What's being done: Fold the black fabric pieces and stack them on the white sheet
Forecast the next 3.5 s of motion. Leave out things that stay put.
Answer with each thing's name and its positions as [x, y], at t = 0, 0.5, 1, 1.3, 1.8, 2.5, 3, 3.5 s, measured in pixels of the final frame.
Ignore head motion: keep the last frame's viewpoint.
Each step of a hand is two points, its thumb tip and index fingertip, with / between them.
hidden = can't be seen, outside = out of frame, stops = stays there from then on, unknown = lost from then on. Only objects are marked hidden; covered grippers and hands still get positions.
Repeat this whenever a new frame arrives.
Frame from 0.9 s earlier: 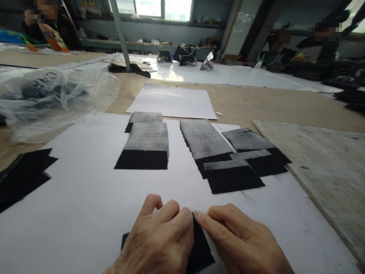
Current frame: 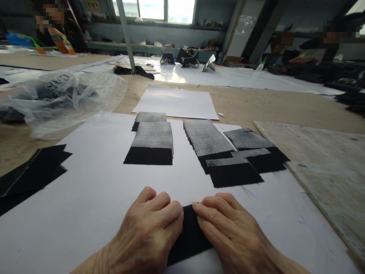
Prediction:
black fabric piece: [189, 234] [172, 241] [170, 240] [160, 239] [158, 242] [148, 244] [147, 245] [145, 249]
left hand: [181, 216]/[180, 224] [163, 222]/[174, 217] [164, 225]/[172, 233] [156, 224]/[161, 230] [147, 228]/[155, 233] [133, 227]/[145, 228] [121, 252]/[136, 244] [123, 250]/[133, 250]
right hand: [216, 227]/[196, 225] [199, 228]/[182, 217] [186, 223]/[176, 223] [178, 220]/[174, 232] [175, 226]/[165, 223] [160, 221]/[162, 243] [152, 227]/[143, 229] [152, 221]/[153, 235]

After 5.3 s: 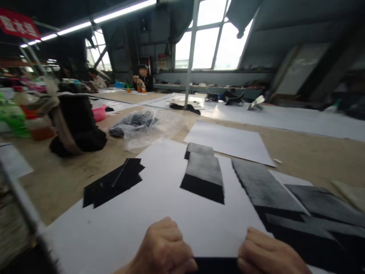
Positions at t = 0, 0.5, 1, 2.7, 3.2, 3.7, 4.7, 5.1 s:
black fabric piece: [216, 266] [161, 208] [137, 183] [124, 183] stops
black fabric piece: [202, 187] [202, 187] [205, 186] hidden [239, 273] outside outside outside

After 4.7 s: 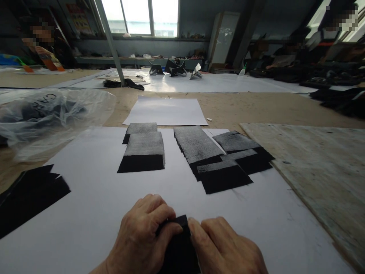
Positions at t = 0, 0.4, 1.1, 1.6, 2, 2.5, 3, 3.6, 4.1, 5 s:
black fabric piece: [179, 247] [177, 246] [182, 247] [177, 249] [172, 250] [161, 253] [149, 254] [135, 256] [129, 264] [125, 257]
left hand: [172, 218]/[175, 221] [169, 218]/[182, 226] [177, 231]/[181, 236] [162, 231]/[172, 225] [158, 238]/[164, 241] [155, 241]/[157, 252] [137, 245]/[149, 244] [118, 240]/[138, 237] [119, 245]/[125, 266] [98, 260]/[118, 253]
right hand: [203, 235]/[192, 226] [198, 236]/[187, 224] [206, 231]/[192, 222] [201, 234]/[185, 225] [195, 239]/[185, 244] [175, 235]/[166, 232] [173, 234]/[162, 223] [161, 236]/[158, 244] [144, 239]/[143, 249] [133, 235]/[128, 241]

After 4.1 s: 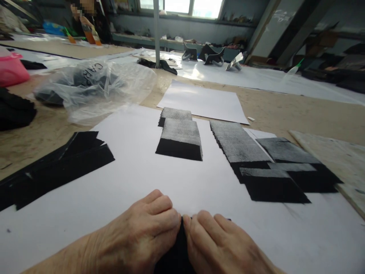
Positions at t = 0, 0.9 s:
black fabric piece: [179, 250] [176, 242]
left hand: [174, 229]/[170, 249] [157, 238]/[167, 235]
right hand: [194, 230]/[186, 237] [180, 222]/[170, 224]

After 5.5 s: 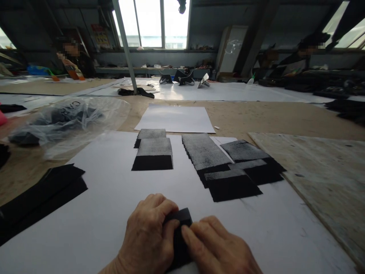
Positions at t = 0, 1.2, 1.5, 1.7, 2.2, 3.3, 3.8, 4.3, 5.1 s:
black fabric piece: [180, 240] [185, 241] [178, 242] [177, 242] [169, 244] [144, 249] [141, 249] [139, 249] [137, 250]
left hand: [168, 219]/[177, 215] [185, 222]/[179, 233] [169, 223]/[177, 216] [165, 229]/[176, 220] [167, 224]/[172, 227] [135, 231]/[146, 233] [137, 233]/[145, 241] [119, 232]/[138, 230] [117, 255]/[132, 247]
right hand: [197, 243]/[178, 235] [203, 229]/[187, 216] [203, 230]/[187, 225] [202, 232]/[184, 228] [187, 235]/[172, 226] [168, 235]/[157, 230] [158, 236]/[149, 234] [155, 234]/[155, 250] [144, 234]/[133, 234]

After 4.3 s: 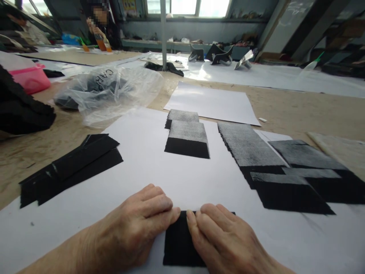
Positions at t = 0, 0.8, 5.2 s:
black fabric piece: [184, 241] [184, 241] [92, 163]
black fabric piece: [187, 147] [187, 147] [243, 267]
left hand: [162, 217]/[183, 220] [164, 242]/[174, 235] [215, 245]/[220, 236]
right hand: [201, 229]/[197, 244] [186, 225]/[172, 219] unknown

